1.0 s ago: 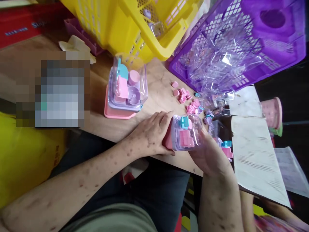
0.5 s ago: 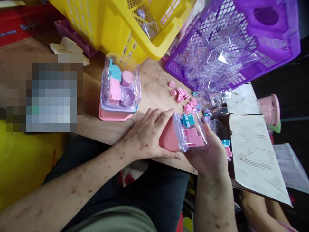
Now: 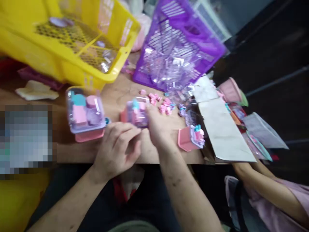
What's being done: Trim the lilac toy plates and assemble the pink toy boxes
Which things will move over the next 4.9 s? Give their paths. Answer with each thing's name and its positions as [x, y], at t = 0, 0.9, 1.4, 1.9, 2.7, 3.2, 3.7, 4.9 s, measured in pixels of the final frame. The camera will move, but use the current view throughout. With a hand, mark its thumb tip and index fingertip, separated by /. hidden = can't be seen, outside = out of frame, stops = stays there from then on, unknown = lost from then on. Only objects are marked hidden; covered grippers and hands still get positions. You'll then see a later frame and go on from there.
pink toy box with lilac top: [135, 113] [121, 114] stops
pink toy box with lilac top: [191, 138] [164, 139] [164, 138] [162, 138] [162, 138] [166, 148] [165, 147] [157, 146]
clear plastic lid: hidden hidden [174, 66] [186, 168] [190, 162] [187, 141] [174, 147] [162, 143]
left hand: [138, 140]/[143, 129] [160, 157]/[155, 122] [161, 161]/[155, 121] outside/[190, 132] [168, 184]/[192, 152] [157, 158]/[155, 126] [163, 169]/[158, 130] [164, 164]/[156, 129]
right hand: [143, 100]/[131, 98] [173, 94]/[169, 92] [178, 53]/[175, 58] [200, 167]/[186, 149] [200, 152]/[190, 128] [186, 139]/[178, 127] [180, 137]/[174, 122] [158, 141]/[158, 124]

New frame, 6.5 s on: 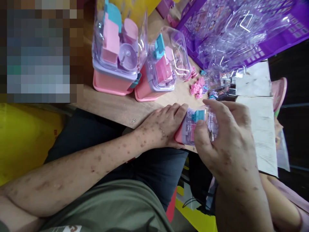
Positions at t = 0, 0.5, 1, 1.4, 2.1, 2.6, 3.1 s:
left hand: [181, 145]/[187, 107] [179, 142]/[187, 107] [180, 143]/[188, 107] [181, 145]/[189, 109] [183, 145]/[188, 110] [183, 148]/[189, 110] [185, 151]/[191, 107]
right hand: [199, 120]/[202, 100] [198, 122]/[201, 100] [197, 124]/[199, 103] [200, 108]/[203, 109] [191, 111]/[199, 108] [197, 108]/[194, 98] [209, 123]/[206, 106]

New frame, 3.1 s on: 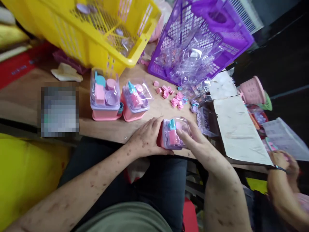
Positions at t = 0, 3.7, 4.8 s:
pink toy box with lilac top: [172, 134] [157, 98] [157, 98]
clear plastic lid: [178, 133] [159, 91] [159, 91]
small clear bag of toy parts: hidden [164, 140] [169, 70]
left hand: [172, 155]/[167, 118] [159, 146]/[164, 124] [163, 154]/[170, 136]
right hand: [175, 127]/[179, 115] [208, 107]/[203, 107] [170, 66]/[169, 68]

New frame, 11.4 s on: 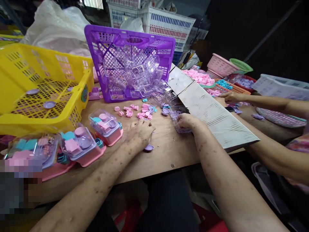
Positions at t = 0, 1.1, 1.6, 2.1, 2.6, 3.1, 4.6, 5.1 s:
bunch of lilac toy plates: [149, 146] [143, 141] stops
lilac toy plate: hidden [144, 126] [144, 126] [144, 127] [152, 121] hidden hidden hidden
lilac toy plate: hidden hidden hidden hidden hidden hidden [149, 127] [169, 125]
left hand: [150, 134]/[155, 132] [146, 126]/[151, 126] [146, 127]/[149, 130] [145, 128]/[146, 133] [143, 121]/[143, 117] [142, 132]/[145, 130] [147, 126]/[151, 125] [149, 127]/[153, 121]
right hand: [174, 125]/[176, 124] [152, 122]/[152, 121] [148, 126]/[149, 123] [149, 127]/[149, 124] [155, 119]/[155, 115] [178, 123]/[178, 123] [156, 125]/[158, 126] [152, 126]/[152, 127]

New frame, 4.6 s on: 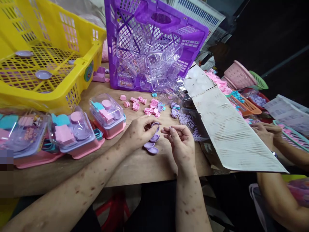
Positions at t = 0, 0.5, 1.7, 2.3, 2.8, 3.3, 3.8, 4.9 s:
lilac toy plate: [154, 126] [178, 129] [178, 129] [178, 129] [178, 129] [178, 129] [178, 129] hidden
lilac toy plate: hidden [158, 130] [159, 132] [187, 138] [187, 138] [187, 138] [187, 138] hidden
lilac toy plate: hidden hidden hidden hidden [151, 125] [155, 126] [156, 127] [162, 122]
left hand: [158, 126]/[162, 126] [160, 129]/[166, 123] [159, 130]/[165, 124] [153, 130]/[151, 123] [151, 128]/[151, 129] [155, 127]/[156, 130] [162, 131]/[157, 131] [164, 126]/[166, 118]
right hand: [170, 128]/[170, 129] [165, 129]/[163, 129] [161, 129]/[160, 131] [175, 111]/[176, 111] [183, 130]/[186, 130] [179, 127]/[183, 125] [185, 122]/[180, 125] [166, 124]/[169, 121]

